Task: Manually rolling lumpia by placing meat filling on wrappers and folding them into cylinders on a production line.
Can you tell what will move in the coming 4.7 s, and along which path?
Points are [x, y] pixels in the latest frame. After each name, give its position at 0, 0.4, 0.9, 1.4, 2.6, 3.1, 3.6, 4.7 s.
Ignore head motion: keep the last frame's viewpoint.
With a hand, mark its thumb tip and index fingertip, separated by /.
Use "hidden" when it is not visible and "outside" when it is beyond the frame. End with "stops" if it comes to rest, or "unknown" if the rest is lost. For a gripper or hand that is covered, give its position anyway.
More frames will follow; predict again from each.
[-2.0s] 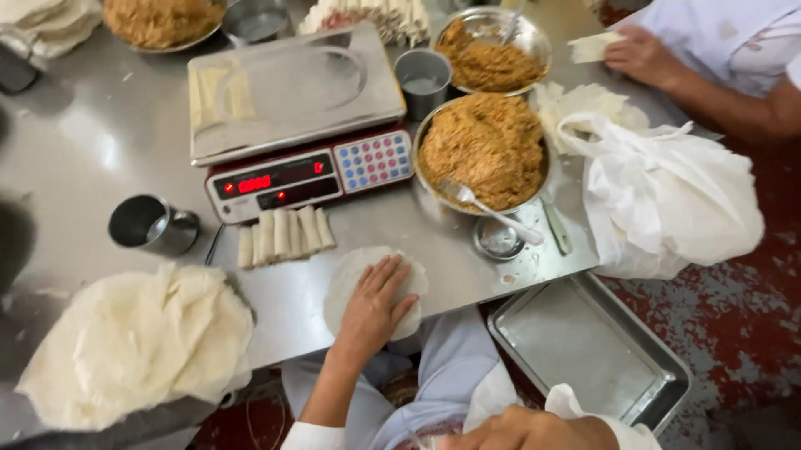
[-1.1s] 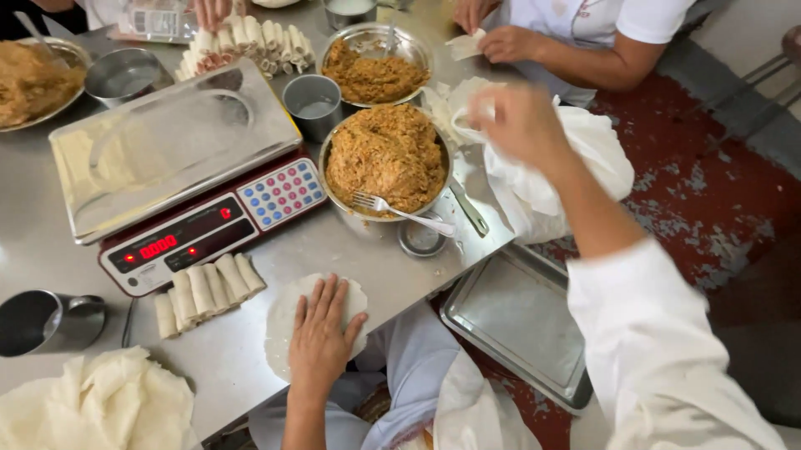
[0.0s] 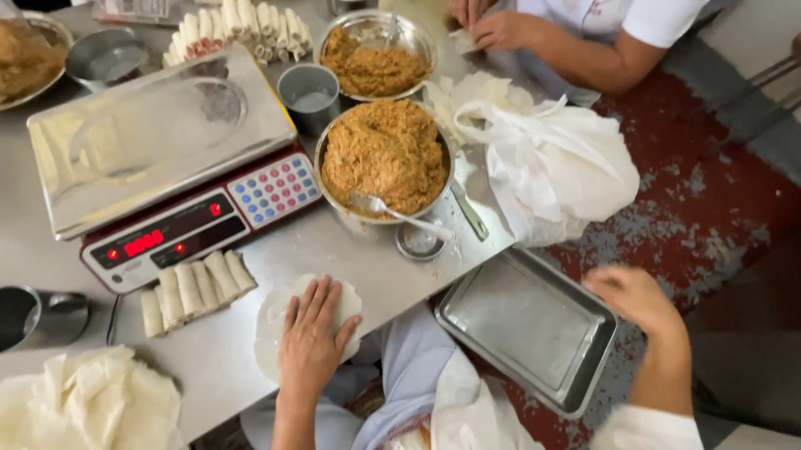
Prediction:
metal fork: [400, 216] [400, 216] [400, 216] [400, 216] [400, 216] [390, 187] [383, 192] [402, 186]
thin lumpia wrapper: [307, 328] [307, 328] [302, 322] [327, 348] [299, 312] [297, 304] [297, 304] [310, 292]
left hand: [358, 320]/[338, 285] [356, 307]/[333, 278] [353, 301]/[324, 283] [238, 346]/[269, 330] [373, 356]/[360, 298] outside/[401, 416] unknown
right hand: [586, 283]/[586, 281] [492, 264]/[485, 250] [394, 273]/[384, 262] [341, 332]/[338, 304] [325, 287]/[317, 269] [418, 196]/[402, 189] [427, 210]/[399, 198] [431, 197]/[421, 194]

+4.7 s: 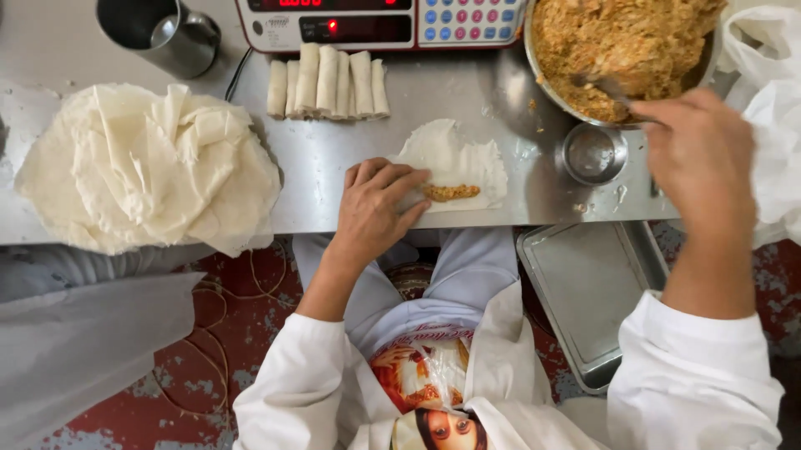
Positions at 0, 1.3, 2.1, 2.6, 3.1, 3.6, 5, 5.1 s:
metal fork: [623, 100] [640, 130] stops
thin lumpia wrapper: [451, 169] [456, 180] [442, 187] [437, 184] [436, 189] [433, 186] [430, 160] [433, 158]
left hand: [428, 203]/[426, 182] [438, 217]/[438, 178] [409, 215]/[373, 170] [459, 220]/[447, 189] [462, 219]/[442, 175] [438, 219]/[441, 193] [417, 166]/[417, 151] [416, 160]/[419, 146]
right hand: [646, 131]/[638, 122] [462, 213]/[474, 193] [497, 206]/[513, 177] [568, 169]/[573, 146] [444, 165]/[431, 139] [443, 228]/[451, 223] [442, 155]/[442, 153] [442, 149]/[440, 146]

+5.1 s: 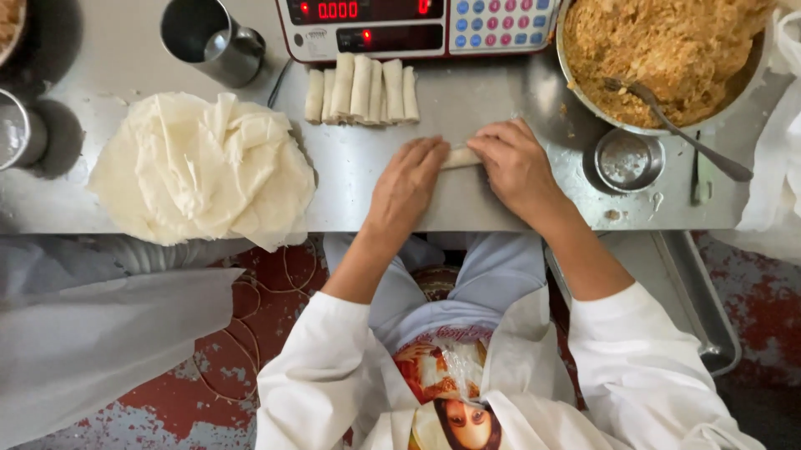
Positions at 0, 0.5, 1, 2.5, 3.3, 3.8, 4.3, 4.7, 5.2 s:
metal fork: [678, 130] [678, 130] [678, 130] [678, 130] [678, 130] [678, 130] [678, 130] [678, 130] [682, 41]
thin lumpia wrapper: [459, 157] [327, 116] [318, 94] stops
thin lumpia wrapper: hidden hidden hidden [454, 159] [438, 222] [469, 189] [469, 181] [458, 184] [469, 179]
left hand: [443, 160]/[445, 146] [359, 133]/[349, 120] [262, 153]/[243, 143] [446, 161]/[436, 141] [437, 214]/[423, 187] [426, 220]/[432, 219] [490, 257]/[514, 203] [488, 265]/[514, 205] [492, 259]/[521, 204]
right hand: [468, 150]/[467, 146] [464, 171]/[466, 156] [458, 176]/[462, 158] [471, 135]/[469, 131] [439, 214]/[445, 195] [512, 218]/[496, 221] [592, 169]/[607, 147] [491, 161]/[489, 137] [704, 65]/[692, 64]

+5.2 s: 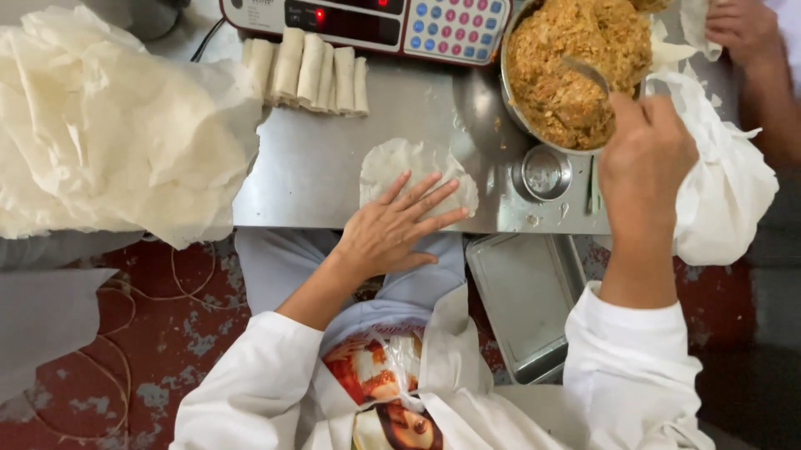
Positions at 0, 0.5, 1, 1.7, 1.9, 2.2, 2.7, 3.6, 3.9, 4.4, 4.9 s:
metal fork: [603, 85] [565, 133] [467, 212] [591, 157] stops
left hand: [435, 263]/[469, 212] [436, 262]/[469, 210] [423, 219]/[425, 169] [375, 199]/[370, 195] [395, 208]/[371, 173] [413, 222]/[391, 188] [424, 235]/[436, 212] [424, 205]/[424, 196] [421, 203]/[425, 188] [406, 185]/[418, 171] [416, 195]/[415, 165]
right hand: [618, 108]/[608, 105] [583, 155]/[573, 144] [493, 214]/[479, 215] [463, 202]/[470, 202] [461, 208]/[480, 189] [455, 226]/[476, 190] [433, 228]/[434, 214] [425, 214]/[434, 202] [428, 199]/[430, 190] [440, 183]/[438, 174] [425, 194]/[427, 171]

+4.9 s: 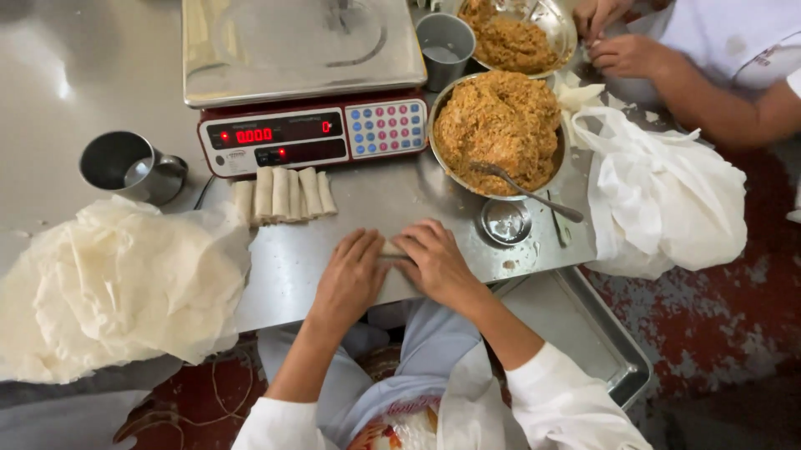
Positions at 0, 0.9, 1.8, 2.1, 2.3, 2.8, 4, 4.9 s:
thin lumpia wrapper: [389, 249] [303, 216] [308, 185] stops
thin lumpia wrapper: hidden hidden [52, 257] [147, 254] [372, 300] [363, 253] [383, 253] [380, 244]
left hand: [388, 261]/[381, 236] [301, 234]/[288, 221] outside/[38, 256] [123, 254]/[127, 252] [355, 282]/[357, 275] [319, 276]/[318, 260] [352, 282]/[358, 277] [417, 332]/[433, 265]
right hand: [395, 258]/[393, 238] [363, 267]/[372, 231] [365, 272]/[365, 264] [365, 272]/[372, 240] [387, 280]/[380, 243] [424, 278]/[414, 273] [432, 264]/[420, 265] [407, 213]/[403, 195]

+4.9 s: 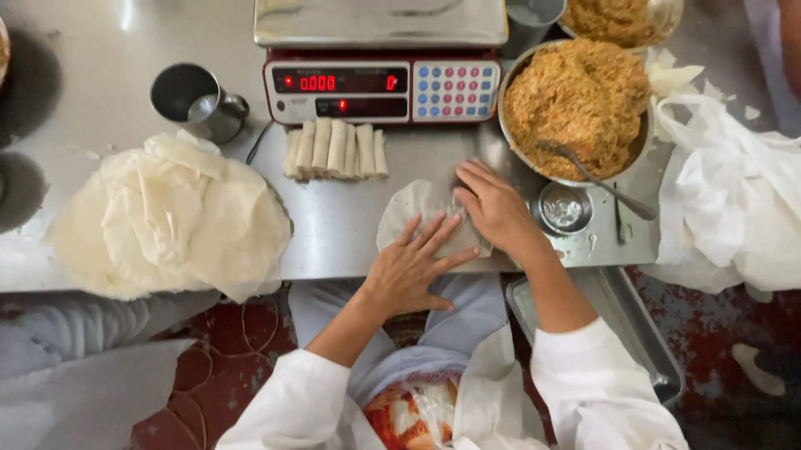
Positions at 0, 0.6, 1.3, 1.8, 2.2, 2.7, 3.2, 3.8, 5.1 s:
metal fork: [597, 181] [606, 98] [570, 179] [514, 223] [568, 156] [588, 180] stops
left hand: [452, 313]/[481, 249] [480, 440]/[553, 406] [414, 268]/[416, 243] [433, 241]/[428, 235] [391, 246]/[384, 216] [401, 246]/[399, 235] [390, 235]/[385, 232] [438, 263]/[427, 235] [428, 246]/[432, 227]
right hand: [460, 192]/[457, 172] [638, 133]/[617, 117] [579, 196]/[568, 179] [549, 226]/[531, 222] [559, 175]/[555, 171] [440, 216]/[442, 208] [477, 240]/[483, 239] [449, 257]/[446, 230] [436, 229]/[438, 226]

